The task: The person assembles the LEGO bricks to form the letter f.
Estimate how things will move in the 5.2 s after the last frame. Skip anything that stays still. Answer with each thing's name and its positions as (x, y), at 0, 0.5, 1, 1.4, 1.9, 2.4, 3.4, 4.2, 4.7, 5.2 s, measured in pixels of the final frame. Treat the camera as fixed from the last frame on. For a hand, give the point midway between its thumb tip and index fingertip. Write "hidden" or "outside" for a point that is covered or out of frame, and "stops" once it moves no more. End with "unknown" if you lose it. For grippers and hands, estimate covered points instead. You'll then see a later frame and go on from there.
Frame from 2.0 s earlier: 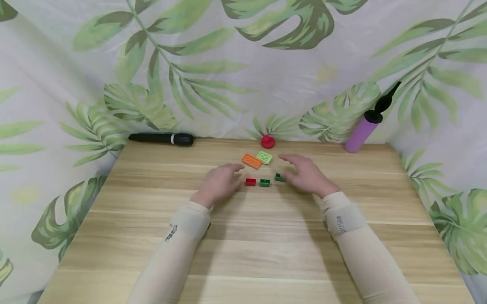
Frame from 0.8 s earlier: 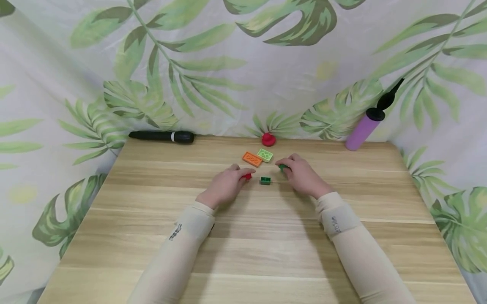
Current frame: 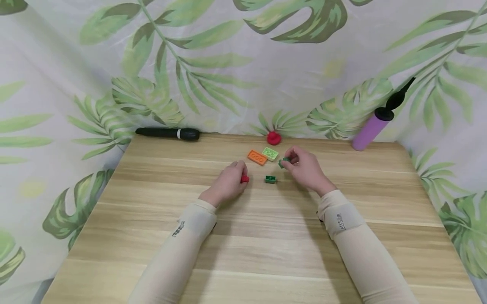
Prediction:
small red LEGO brick: (245, 179) (244, 182) (242, 178) (238, 166) (238, 167) (239, 170) (249, 176) stops
small dark green LEGO brick: (283, 163) (282, 160) (277, 166) (257, 176) (248, 180) (249, 180) (253, 180) (251, 183) hidden hidden
left hand: (238, 179) (236, 183) (235, 181) (233, 166) (232, 166) (232, 171) (241, 176) (241, 177) stops
right hand: (273, 160) (271, 162) (262, 169) (245, 176) (237, 180) (237, 180) (242, 181) stops

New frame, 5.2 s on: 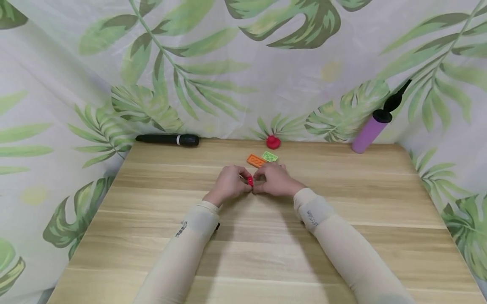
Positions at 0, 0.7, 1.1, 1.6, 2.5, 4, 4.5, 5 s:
orange LEGO plate: (256, 161) (256, 161) (256, 161) (256, 161) (254, 158) (256, 167) (252, 174) (252, 178)
left hand: (243, 185) (243, 186) (242, 185) (242, 186) (241, 187) (238, 163) (237, 175) (237, 178)
right hand: (244, 183) (263, 160) (261, 172) (249, 160) (246, 160) (243, 170) (243, 176) (244, 178)

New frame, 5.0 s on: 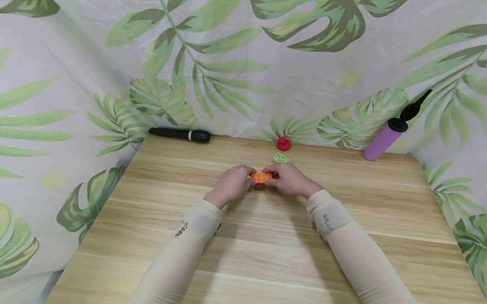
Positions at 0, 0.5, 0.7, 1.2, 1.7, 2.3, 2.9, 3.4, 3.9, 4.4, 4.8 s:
small dark green LEGO brick: (279, 185) (279, 185) (279, 185) (279, 185) (279, 185) (279, 185) (279, 185) (279, 185) (276, 185) (284, 169) (285, 166)
right hand: (254, 178) (255, 178) (256, 178) (257, 179) (256, 179) (256, 179) (256, 180) (270, 165) (266, 181) (270, 169) (270, 166)

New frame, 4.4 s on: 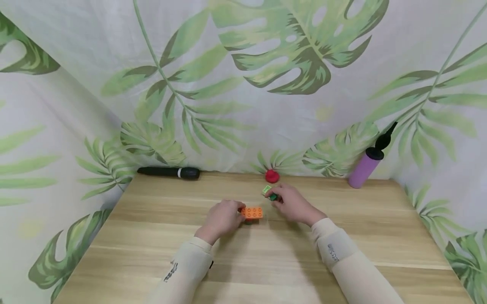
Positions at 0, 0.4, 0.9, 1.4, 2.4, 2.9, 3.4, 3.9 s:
small dark green LEGO brick: (273, 198) (274, 195) (270, 191) (272, 181) (250, 206) stops
right hand: (260, 199) (260, 196) (255, 191) (257, 180) (240, 207) stops

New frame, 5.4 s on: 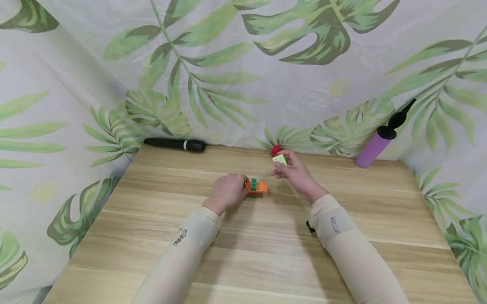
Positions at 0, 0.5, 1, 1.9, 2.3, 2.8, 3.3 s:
light green LEGO plate: (280, 160) (272, 170) (258, 177) stops
right hand: (267, 158) (254, 167) (244, 177) (244, 180) (244, 181) (244, 180) (248, 184)

